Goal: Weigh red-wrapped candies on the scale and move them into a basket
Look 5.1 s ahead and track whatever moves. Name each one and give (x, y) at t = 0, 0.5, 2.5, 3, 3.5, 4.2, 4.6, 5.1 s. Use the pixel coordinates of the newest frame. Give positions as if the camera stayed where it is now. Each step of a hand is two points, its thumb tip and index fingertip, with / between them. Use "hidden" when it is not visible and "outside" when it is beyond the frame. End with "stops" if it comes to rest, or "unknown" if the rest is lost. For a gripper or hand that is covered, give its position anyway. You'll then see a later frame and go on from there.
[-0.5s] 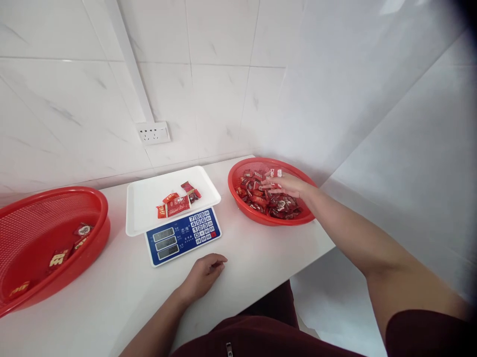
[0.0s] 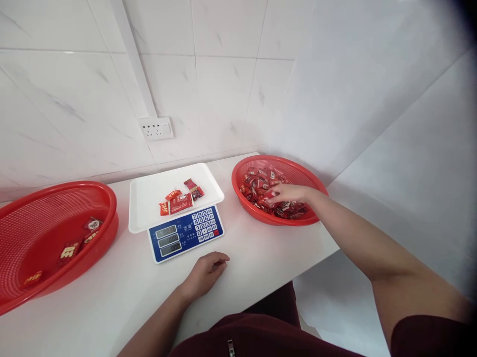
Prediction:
red and white candy: (268, 196) (262, 186) (181, 199) stops
right hand: (268, 201)/(274, 197) (257, 186)/(258, 186) unknown

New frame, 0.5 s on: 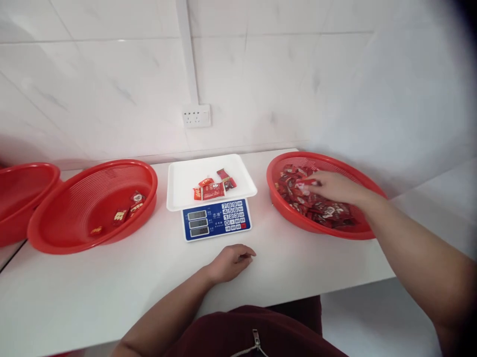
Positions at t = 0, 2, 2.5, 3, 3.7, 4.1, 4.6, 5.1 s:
red and white candy: (306, 184) (215, 186) stops

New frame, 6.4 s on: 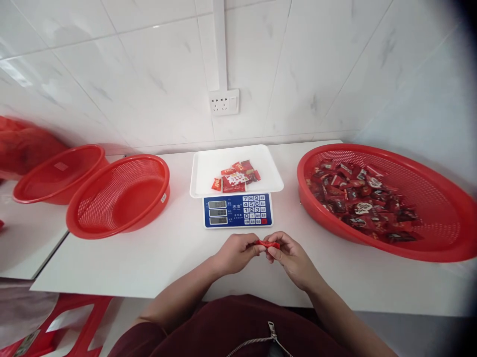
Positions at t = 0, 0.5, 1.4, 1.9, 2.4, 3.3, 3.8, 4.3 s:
orange-red candy with yellow print: (217, 184) (217, 184) (217, 184) (200, 174) (127, 198) stops
large red snack packet: (234, 184) (234, 184) (234, 184) (234, 184) (234, 184) (204, 163) (131, 216) (131, 216)
small red candy with white label: (267, 244) (255, 256) (254, 253) stops
left hand: (266, 247)/(266, 259) (236, 187)/(235, 176) (204, 185)/(201, 174) (204, 177)/(204, 174) (218, 184)/(218, 178) (198, 167)/(202, 156) unknown
right hand: (268, 248)/(269, 245) (260, 252)/(258, 250) (260, 253)/(256, 248) (261, 254)/(257, 247) (259, 248)/(255, 247) stops

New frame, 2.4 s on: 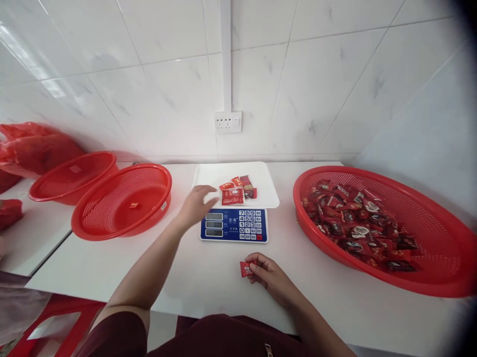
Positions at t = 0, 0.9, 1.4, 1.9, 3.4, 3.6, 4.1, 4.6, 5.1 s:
dark red candy packet: (250, 193) (250, 193) (250, 193) (250, 193) (250, 193) (250, 193) (250, 193) (250, 191) (190, 169)
large red snack packet: (233, 196) (204, 175) (131, 220) stops
left hand: (216, 197)/(216, 191) (198, 179)/(203, 169) unknown

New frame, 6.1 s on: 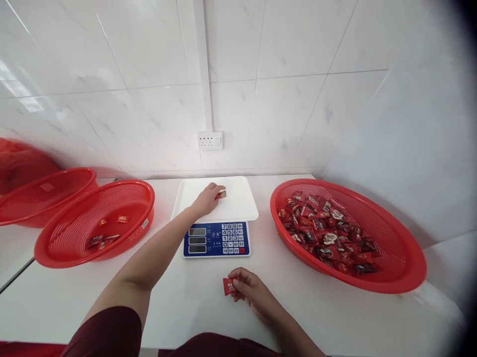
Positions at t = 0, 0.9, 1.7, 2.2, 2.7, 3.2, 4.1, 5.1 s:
small red candy with white label: (229, 286) (235, 267) (228, 209) stops
handful of red candies: hidden hidden hidden hidden hidden hidden (325, 238) (280, 188)
left hand: (216, 198)/(226, 189) (194, 256)/(201, 242) (226, 290)/(233, 287) (225, 285)/(232, 287) stops
right hand: (233, 280)/(231, 279) (229, 273)/(229, 267) (231, 226)/(232, 202) unknown

